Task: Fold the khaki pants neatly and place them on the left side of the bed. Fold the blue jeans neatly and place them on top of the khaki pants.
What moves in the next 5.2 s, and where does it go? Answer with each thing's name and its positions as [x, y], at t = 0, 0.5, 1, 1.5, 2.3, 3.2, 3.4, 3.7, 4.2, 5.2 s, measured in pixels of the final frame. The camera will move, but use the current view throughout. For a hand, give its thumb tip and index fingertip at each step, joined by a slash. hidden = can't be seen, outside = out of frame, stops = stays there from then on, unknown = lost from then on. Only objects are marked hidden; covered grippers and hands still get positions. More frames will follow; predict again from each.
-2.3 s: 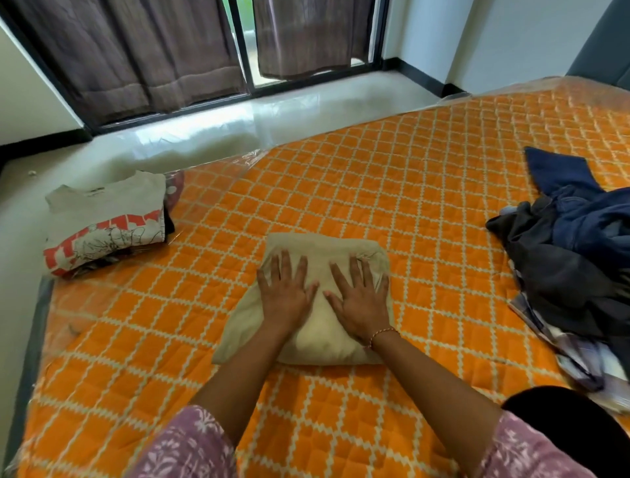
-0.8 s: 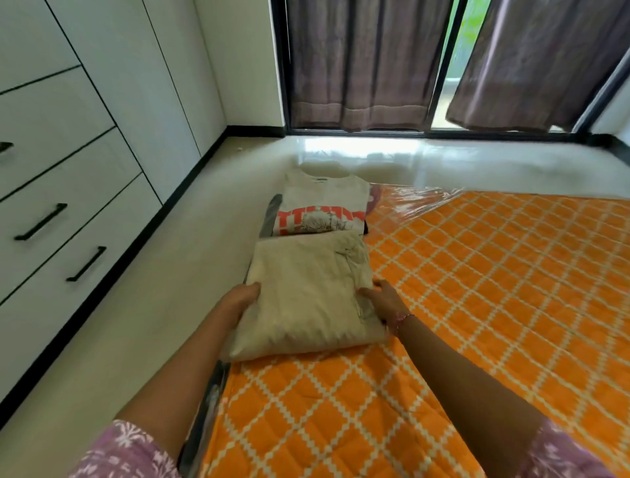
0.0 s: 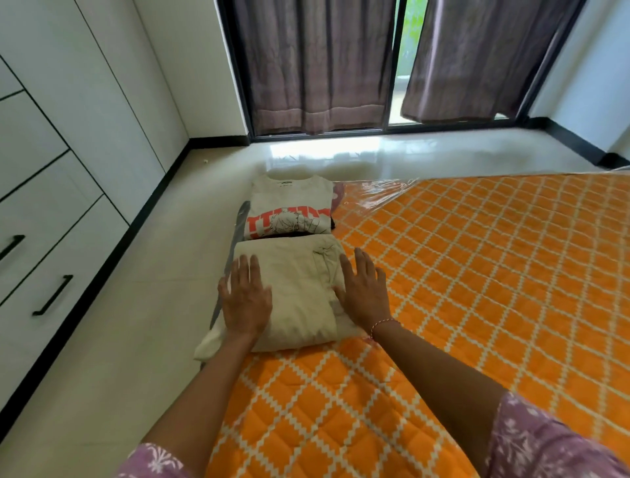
blue jeans: outside outside outside outside [589, 268] [471, 238] [440, 251] [439, 211] [472, 204] [447, 250]
left hand: [266, 294]/[249, 263] [462, 302]/[445, 263] outside outside outside [558, 102]/[572, 99] [551, 166]/[577, 159] [413, 119]/[414, 104] [522, 283]/[513, 224] [484, 190]/[556, 105]
right hand: [335, 282]/[346, 251] [553, 315]/[569, 277] outside outside outside outside [578, 160]/[584, 153] [549, 104]/[588, 87] outside/[593, 11] outside

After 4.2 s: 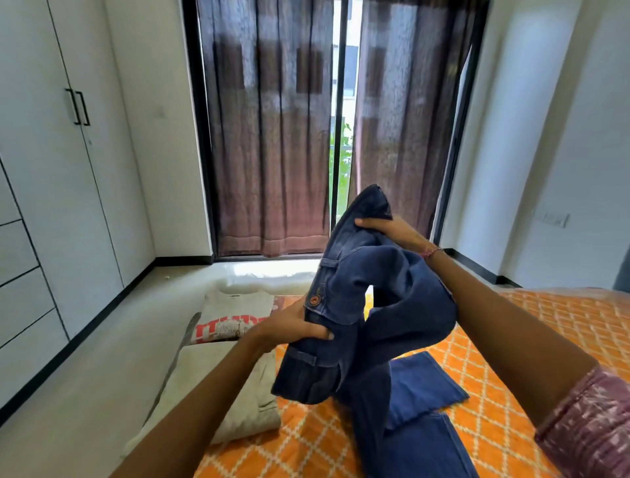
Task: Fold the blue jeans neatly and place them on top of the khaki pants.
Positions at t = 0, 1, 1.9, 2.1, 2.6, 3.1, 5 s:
blue jeans: [369, 310] [366, 350] [372, 352] [368, 359] [383, 331] [386, 328] [392, 335]
left hand: [334, 342]/[339, 313] [327, 296]/[350, 256] [306, 290]/[304, 282] [296, 272]/[297, 266] [369, 222]/[378, 228] [395, 196]/[403, 203] [365, 239]/[362, 234]
right hand: [353, 221]/[352, 223] [475, 265]/[456, 261] [485, 258]/[483, 275] [471, 295]/[470, 296] [432, 232]/[440, 219] [402, 214]/[399, 200] [525, 267]/[491, 279]

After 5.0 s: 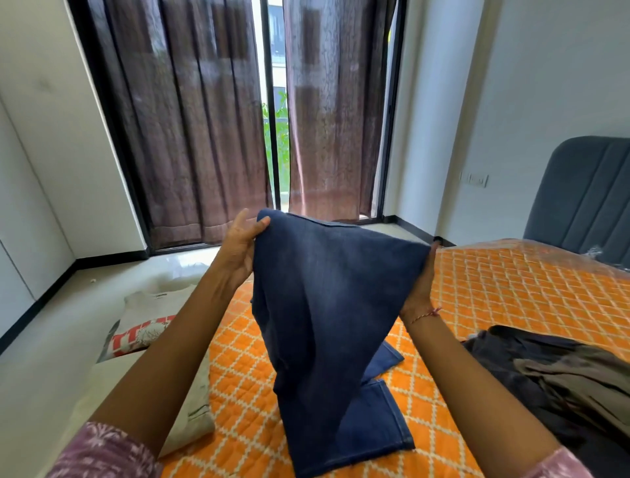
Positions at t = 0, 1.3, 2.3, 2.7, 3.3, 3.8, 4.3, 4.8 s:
blue jeans: [325, 315] [324, 279] [333, 296] [313, 292] [318, 286] [317, 288] [317, 280] [320, 320]
left hand: [275, 222]/[273, 216] [275, 161]/[283, 166] [288, 188]/[291, 194] [269, 174]/[265, 174] [266, 172]/[267, 163] [270, 191]/[271, 190] [261, 171]/[257, 162] [325, 199]/[320, 188]
right hand: [433, 236]/[404, 251] [368, 160]/[358, 175] [391, 198]/[382, 202] [360, 178]/[358, 188] [349, 165]/[343, 165] [351, 182]/[351, 185] [343, 176]/[355, 176] [318, 161]/[322, 175]

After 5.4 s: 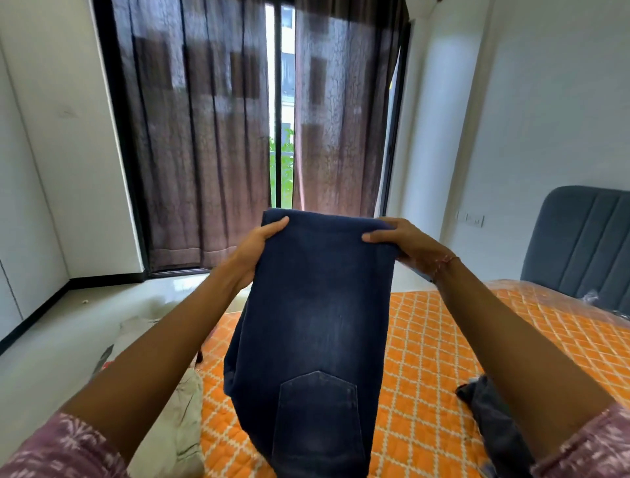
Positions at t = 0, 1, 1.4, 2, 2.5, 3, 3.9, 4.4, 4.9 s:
blue jeans: [317, 335] [301, 257] [302, 396] [307, 462] outside [310, 452] [315, 453] [313, 471] outside
left hand: [291, 221]/[299, 232] [273, 234]/[271, 233] outside/[268, 460] outside [293, 396]/[284, 389] [286, 378]/[284, 379] [297, 374]/[290, 369] [290, 427]/[284, 446] outside
right hand: [360, 236]/[354, 232] [340, 227]/[338, 222] [346, 477]/[348, 469] unknown

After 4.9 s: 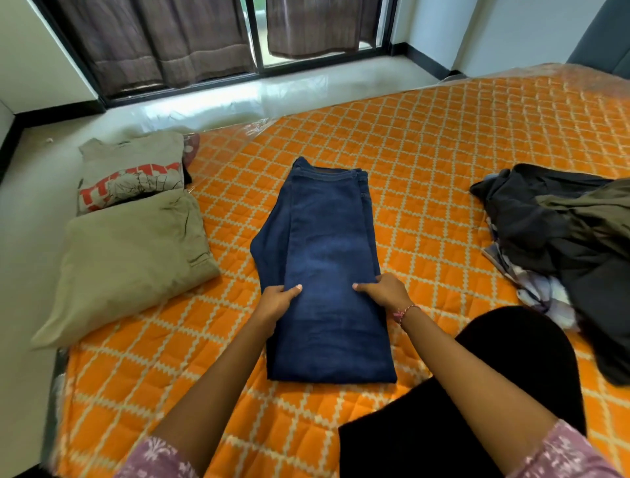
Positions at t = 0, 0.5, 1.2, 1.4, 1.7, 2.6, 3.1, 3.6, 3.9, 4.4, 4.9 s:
blue jeans: [325, 274] [322, 269] [324, 271] [336, 287] [340, 258] [341, 253] [332, 252] [182, 230] [167, 254] [160, 258] [160, 258]
left hand: [302, 283]/[301, 292] [296, 320]/[274, 314] [324, 355]/[308, 361] [305, 344]/[312, 320] [309, 232]/[313, 226] [309, 196]/[294, 209] [293, 213]/[286, 231] [66, 209]/[66, 235] [72, 260]/[68, 271] [103, 254]/[92, 232] [178, 236]/[153, 209]
right hand: [353, 277]/[357, 284] [366, 322]/[384, 317] [356, 358]/[362, 361] [370, 332]/[365, 329] [407, 217]/[371, 236] [386, 212]/[389, 230] [367, 219]/[362, 223] [187, 186]/[184, 189] [169, 216]/[189, 221] [135, 249]/[146, 224] [256, 226]/[259, 210]

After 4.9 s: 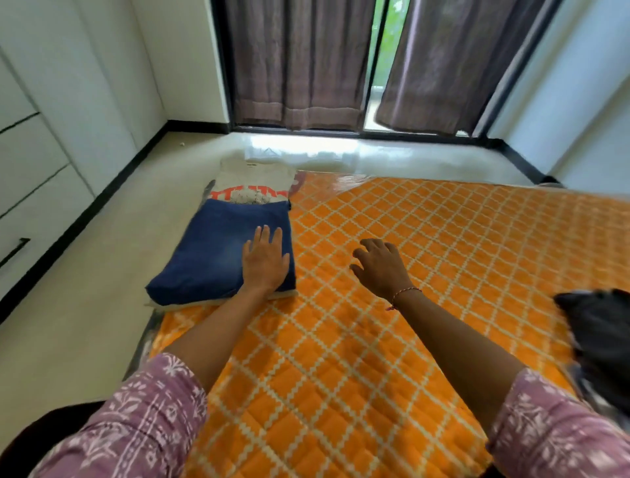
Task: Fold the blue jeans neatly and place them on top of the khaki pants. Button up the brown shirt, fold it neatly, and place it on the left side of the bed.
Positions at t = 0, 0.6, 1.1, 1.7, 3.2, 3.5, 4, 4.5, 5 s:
brown shirt: outside outside outside outside [393, 242] [423, 247] [445, 230] [427, 249] [458, 205]
left hand: [286, 250]/[275, 223] [513, 304]/[507, 278] outside outside [386, 176]/[391, 164] [502, 117]/[517, 105] [458, 32]/[475, 27] [531, 120]/[527, 108] [512, 262]/[499, 258]
right hand: [350, 263]/[354, 250] [612, 337]/[622, 330] outside outside [465, 295]/[439, 268] [499, 196]/[504, 164] [595, 113]/[573, 119] [485, 132]/[471, 135] [624, 40]/[600, 41]

